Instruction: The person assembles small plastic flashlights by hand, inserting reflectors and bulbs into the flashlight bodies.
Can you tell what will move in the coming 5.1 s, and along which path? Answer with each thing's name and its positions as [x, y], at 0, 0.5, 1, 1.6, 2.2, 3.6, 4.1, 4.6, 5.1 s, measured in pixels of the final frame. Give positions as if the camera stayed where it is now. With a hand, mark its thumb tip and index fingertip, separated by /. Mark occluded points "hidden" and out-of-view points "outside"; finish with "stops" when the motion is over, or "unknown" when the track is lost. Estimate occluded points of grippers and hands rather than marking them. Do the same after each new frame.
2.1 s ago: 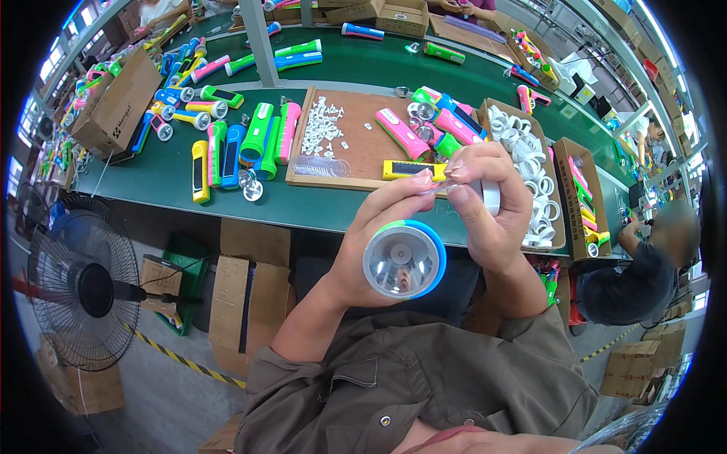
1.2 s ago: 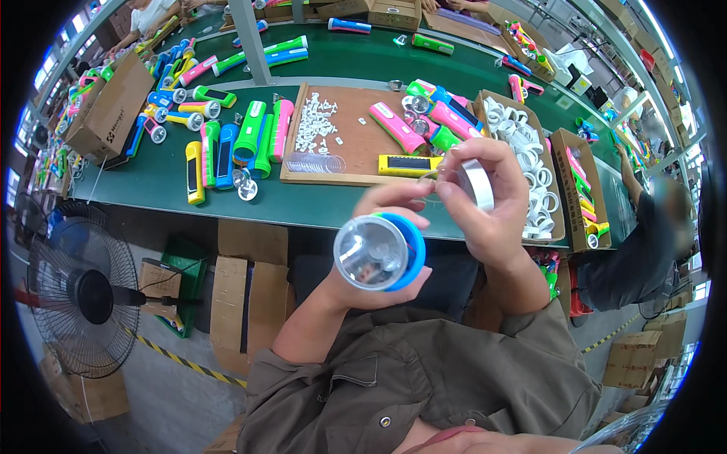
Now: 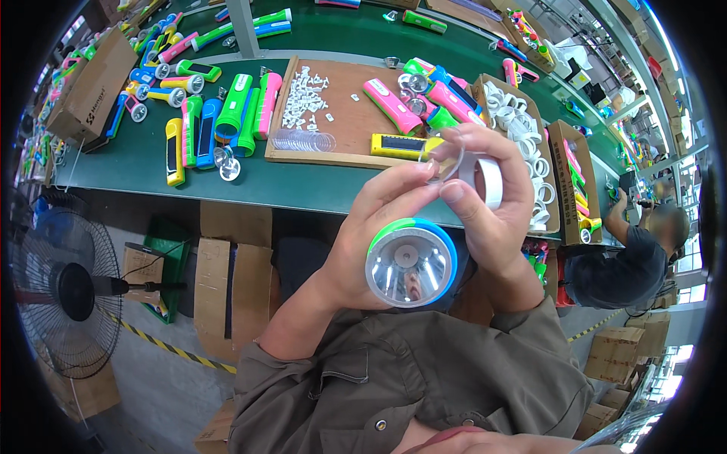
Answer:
blue and green flashlight: [415, 252] [401, 249] [379, 261] [378, 260] [391, 208] [375, 280] [370, 291] [376, 275] [375, 304]
clear plastic lens: [442, 160] [428, 183] [435, 192] [430, 199] [463, 176] [384, 267] hidden hidden hidden
white plastic ring: [488, 182] [475, 200] [479, 202] [482, 209] [510, 231] [411, 279] [403, 282] [394, 275] [391, 288]
left hand: [438, 264]/[435, 183] [428, 280]/[431, 199] [419, 290]/[421, 197] [422, 284]/[417, 211] [422, 246]/[360, 152] [384, 276]/[380, 257] [376, 268]/[379, 257] [384, 275]/[384, 258] [373, 277]/[379, 268]
right hand: [444, 186]/[462, 135] [437, 183]/[439, 173] [442, 203]/[445, 186] [441, 208]/[443, 190] [465, 201]/[480, 189] [392, 279]/[388, 270] [386, 281]/[384, 267] [376, 290]/[376, 259] [375, 298]/[368, 273]

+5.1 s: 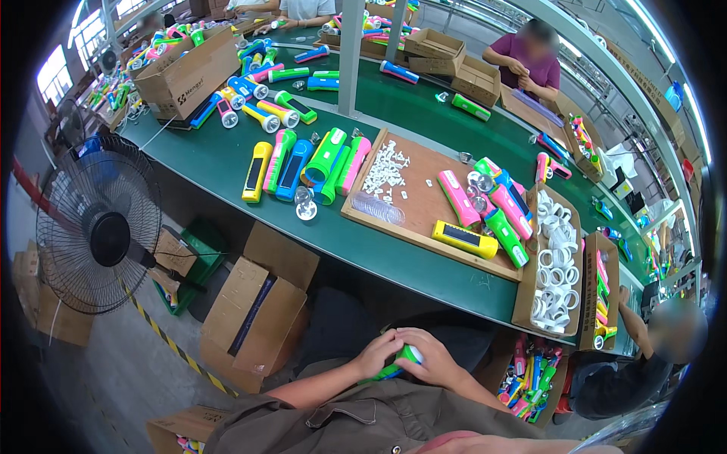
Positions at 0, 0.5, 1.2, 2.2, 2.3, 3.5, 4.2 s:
blue and green flashlight: [394, 365] [418, 343] hidden [449, 306] [451, 305] [458, 261] [467, 259]
white plastic ring: [415, 354] [424, 323] hidden [482, 274] [482, 270] [479, 242] [472, 264]
left hand: [400, 342]/[405, 336] [411, 354]/[415, 329] [398, 377]/[427, 363] [453, 331]/[456, 314] [455, 330]/[456, 311] [447, 275]/[452, 242] [475, 274]/[482, 244]
right hand: [398, 359]/[399, 336] [435, 324]/[426, 312] [432, 425]/[428, 389] [487, 259]/[445, 259] [483, 259]/[443, 260] [479, 210]/[452, 218] [454, 293]/[458, 226]

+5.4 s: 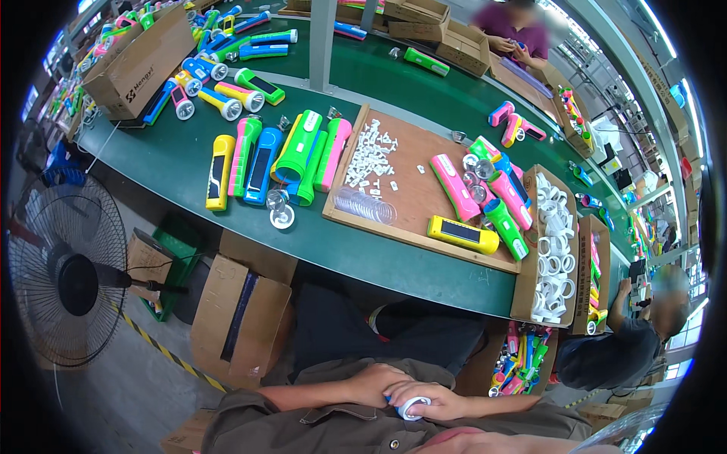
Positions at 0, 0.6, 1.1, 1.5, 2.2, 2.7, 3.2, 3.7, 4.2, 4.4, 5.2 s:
blue and green flashlight: [402, 401] [399, 392] [449, 142] [357, 42] stops
clear plastic lens: [416, 407] [421, 391] hidden hidden hidden hidden hidden hidden hidden hidden hidden
white plastic ring: [415, 409] [420, 393] [483, 120] [379, 87] hidden hidden hidden hidden hidden hidden hidden
green and pink flashlight: [427, 61] [427, 61] [427, 61] [427, 61] [451, 53] [501, 302] [431, 340] [362, 342] [364, 337] [371, 357] [406, 373]
blue flashlight: [264, 51] [264, 51] [264, 51] [264, 51] [260, 38] [268, 134] [274, 142] stops
left hand: [399, 400]/[414, 385] [398, 391]/[411, 376] [346, 325]/[340, 312] [249, 247]/[251, 242] [251, 43]/[259, 34] [262, 140]/[278, 130] [297, 253]/[298, 244] [364, 336]/[374, 317] [382, 339]/[384, 313] [390, 367]/[398, 342] [430, 367]/[422, 331]
right hand: [410, 413]/[396, 407] [417, 393]/[398, 387] [462, 136]/[466, 119] [426, 72]/[428, 75] [427, 50]/[437, 40] [484, 330]/[486, 301] [444, 351]/[438, 323] [378, 338]/[366, 315] [414, 321]/[395, 301] [438, 314]/[420, 294] [422, 378]/[417, 329]

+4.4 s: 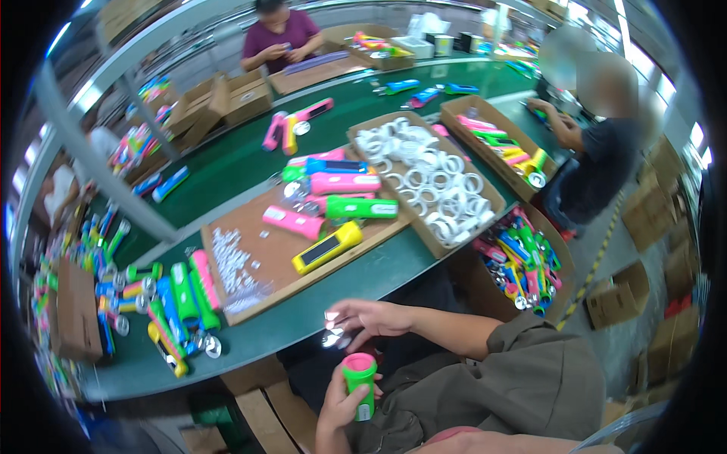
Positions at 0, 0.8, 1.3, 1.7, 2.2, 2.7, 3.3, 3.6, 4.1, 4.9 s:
green and pink flashlight: [360, 385] [381, 382] [371, 368] [389, 378] [380, 379] [372, 373] [364, 381] [369, 377] [386, 378] [391, 370]
clear plastic lens: hidden hidden hidden hidden hidden [358, 333] [346, 355] [347, 348] [378, 349] [383, 346]
left hand: [366, 385]/[359, 362] [389, 363]/[364, 341] [384, 358]/[352, 340] [406, 376]/[375, 354] [397, 374]/[362, 351] [381, 363]/[349, 349] [378, 369]/[339, 354] [382, 364]/[344, 349] [397, 372]/[368, 349] [413, 374]/[374, 345]
right hand: [352, 324]/[332, 320] [387, 378]/[346, 348] [375, 361]/[367, 335] [345, 318]/[342, 313] [266, 281]/[270, 276] [363, 324]/[358, 324] [365, 365]/[351, 354] [368, 367]/[354, 352] [380, 321]/[371, 314] [383, 145]/[390, 138]

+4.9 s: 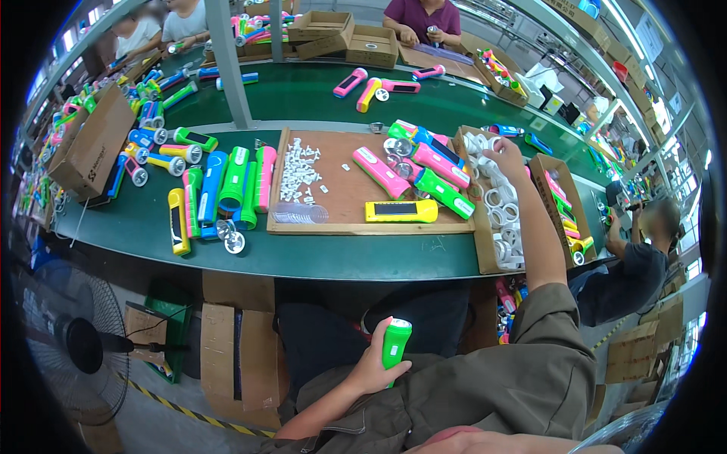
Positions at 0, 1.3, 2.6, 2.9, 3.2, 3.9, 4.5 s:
green and pink flashlight: [394, 350] [399, 316] [409, 273] [381, 255] [398, 249] [380, 224] [382, 209]
white plastic ring: [496, 144] [427, 268] [425, 248] [421, 226] [438, 219] [419, 197] [400, 180]
left hand: [411, 363]/[392, 319] [427, 327]/[425, 301] [408, 295]/[402, 267] [388, 263]/[380, 238] [394, 269]/[387, 242] [369, 228]/[364, 219] [371, 233]/[360, 204]
right hand: [485, 157]/[493, 155] [412, 299]/[402, 256] [392, 229]/[359, 249] [407, 194]/[378, 213] [411, 215]/[389, 225] [400, 164]/[373, 188] [390, 154]/[367, 172]

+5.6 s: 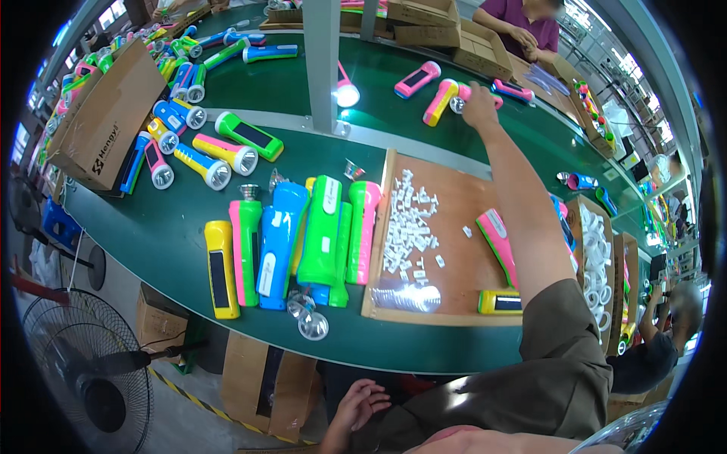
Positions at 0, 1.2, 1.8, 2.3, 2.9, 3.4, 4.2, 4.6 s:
pink and green flashlight: [479, 96] outside outside outside outside [479, 453] [477, 452] [442, 437]
left hand: [365, 391]/[370, 383] [482, 440]/[489, 412] [462, 434]/[458, 404] [481, 423]/[482, 403] [477, 433]/[477, 415] [471, 429]/[465, 407] [467, 442]/[466, 414] [423, 416]/[431, 404]
right hand: [463, 102]/[465, 84] [500, 431]/[513, 375] [459, 451]/[459, 407] [477, 427]/[492, 407] [472, 433]/[483, 420] [474, 433]/[484, 414] [468, 430]/[479, 417] [556, 331]/[554, 323]

